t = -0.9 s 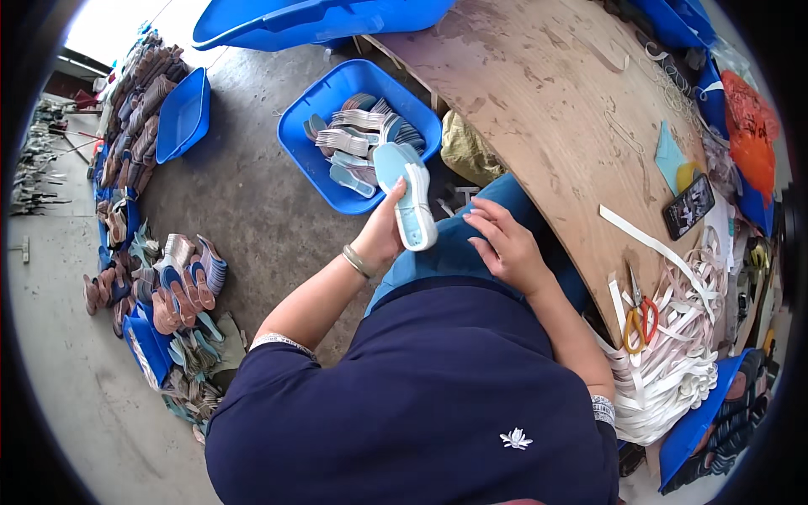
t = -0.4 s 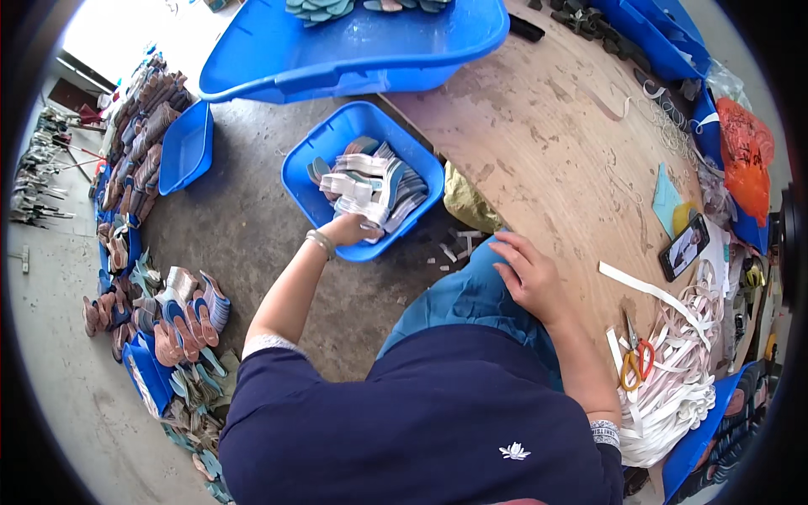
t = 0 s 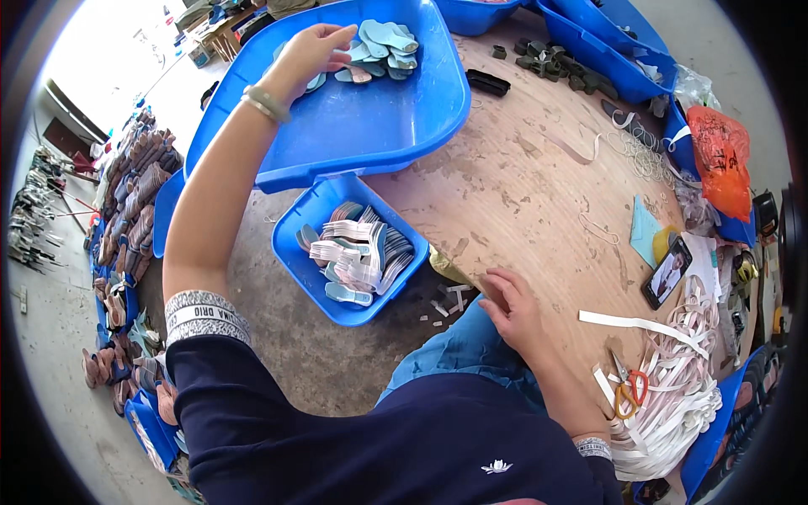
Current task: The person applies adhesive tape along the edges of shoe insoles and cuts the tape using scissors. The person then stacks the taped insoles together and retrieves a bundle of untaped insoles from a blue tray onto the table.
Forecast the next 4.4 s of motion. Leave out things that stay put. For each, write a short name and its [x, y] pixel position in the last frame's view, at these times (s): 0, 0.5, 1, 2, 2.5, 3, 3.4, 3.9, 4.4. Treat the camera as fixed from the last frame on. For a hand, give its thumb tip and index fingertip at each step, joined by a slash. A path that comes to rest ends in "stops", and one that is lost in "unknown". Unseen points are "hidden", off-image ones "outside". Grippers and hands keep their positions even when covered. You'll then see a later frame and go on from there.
bundle of untaped light blue insoles: [381, 48] [381, 48] [389, 43] [384, 1] [612, 141] [575, 181] [573, 182] [550, 156] [594, 176]
left hand: [349, 28]/[348, 38] [363, 54]/[355, 79] [376, 45]/[366, 65] [354, 17]/[360, 17] [557, 109]/[560, 115] [534, 173]/[531, 167] [539, 171]/[534, 164] [529, 138]/[504, 134] [596, 170]/[589, 132]
right hand: [486, 301]/[486, 278] [480, 315]/[482, 291] [477, 317]/[478, 296] [478, 312]/[477, 296] [498, 318]/[498, 304] [533, 343]/[534, 333] [541, 355]/[542, 346] [551, 357]/[552, 349] [552, 363]/[552, 355]

